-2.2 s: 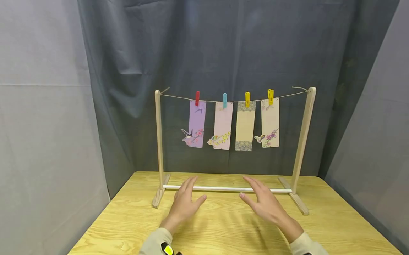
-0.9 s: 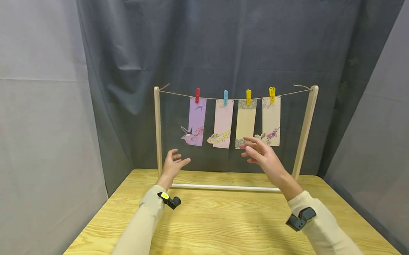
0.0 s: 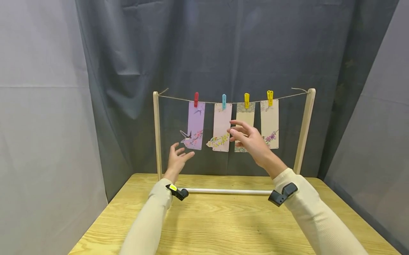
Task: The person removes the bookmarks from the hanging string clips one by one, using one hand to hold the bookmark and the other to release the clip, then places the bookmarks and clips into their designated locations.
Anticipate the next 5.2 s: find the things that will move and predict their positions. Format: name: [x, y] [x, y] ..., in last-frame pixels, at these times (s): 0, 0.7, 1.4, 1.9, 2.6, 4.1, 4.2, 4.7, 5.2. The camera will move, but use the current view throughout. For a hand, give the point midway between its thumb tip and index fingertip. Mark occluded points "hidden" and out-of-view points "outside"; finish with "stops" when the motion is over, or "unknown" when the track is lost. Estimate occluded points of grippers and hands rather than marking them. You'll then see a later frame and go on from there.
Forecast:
right hand: [236, 126] [233, 121] [226, 119] [220, 114] [207, 101] [202, 101] stops

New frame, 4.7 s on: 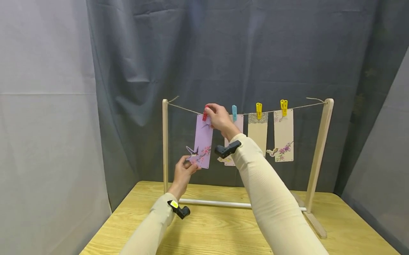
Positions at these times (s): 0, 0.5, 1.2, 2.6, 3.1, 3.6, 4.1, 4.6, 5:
red clothespin: [205, 114] [206, 113] [210, 112] [211, 111] [212, 109] stops
right hand: [212, 108] [213, 107] [218, 107] [222, 107] [224, 107] [225, 107] stops

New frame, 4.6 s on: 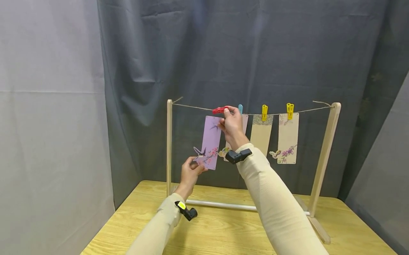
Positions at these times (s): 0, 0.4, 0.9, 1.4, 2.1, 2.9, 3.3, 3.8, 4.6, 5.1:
purple bookmark with swallows: [211, 143] [211, 143] [211, 144] [210, 146] [211, 151] [208, 156] [205, 160] [203, 165] [199, 175] [197, 179]
red clothespin: [219, 110] [220, 111] [223, 111] [224, 116] [230, 127] [237, 136] [244, 140] [248, 151] [253, 162] [259, 167]
left hand: [209, 161] [209, 162] [210, 163] [209, 166] [208, 171] [207, 177] [203, 180] [200, 186] [194, 192] [192, 196]
right hand: [231, 108] [232, 110] [235, 109] [236, 113] [242, 124] [249, 132] [255, 136] [259, 146] [263, 156] [268, 161]

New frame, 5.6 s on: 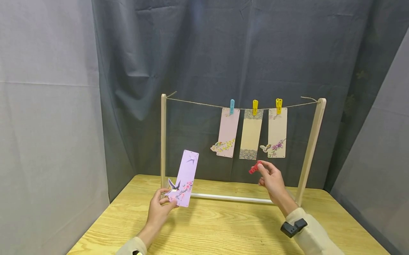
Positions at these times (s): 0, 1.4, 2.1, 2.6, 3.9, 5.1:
purple bookmark with swallows: [187, 178] [183, 192] [180, 196] [176, 204] [169, 218] [169, 220]
red clothespin: [254, 168] [266, 186] [267, 191] [273, 196] [275, 209] [276, 209]
left hand: [181, 194] [177, 206] [174, 209] [171, 214] [165, 229] [165, 232]
right hand: [262, 162] [273, 177] [274, 182] [279, 187] [279, 199] [276, 206]

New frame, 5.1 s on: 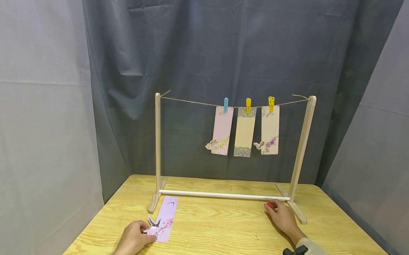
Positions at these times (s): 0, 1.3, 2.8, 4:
left hand: [161, 230] [161, 230] [161, 227] [169, 204]
right hand: [270, 202] [268, 205] [269, 204] [270, 193]

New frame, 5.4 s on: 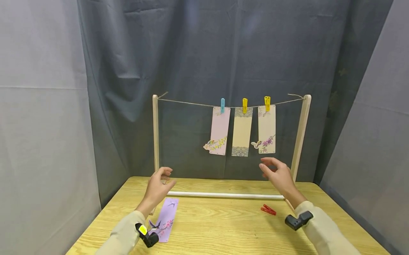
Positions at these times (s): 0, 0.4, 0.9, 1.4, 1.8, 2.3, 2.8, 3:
left hand: [181, 174] [187, 170] [192, 163] [198, 159] [204, 155] [210, 150] [214, 146] [215, 145]
right hand: [264, 161] [261, 155] [255, 148] [254, 144] [247, 142] [243, 136] [241, 129] [240, 125]

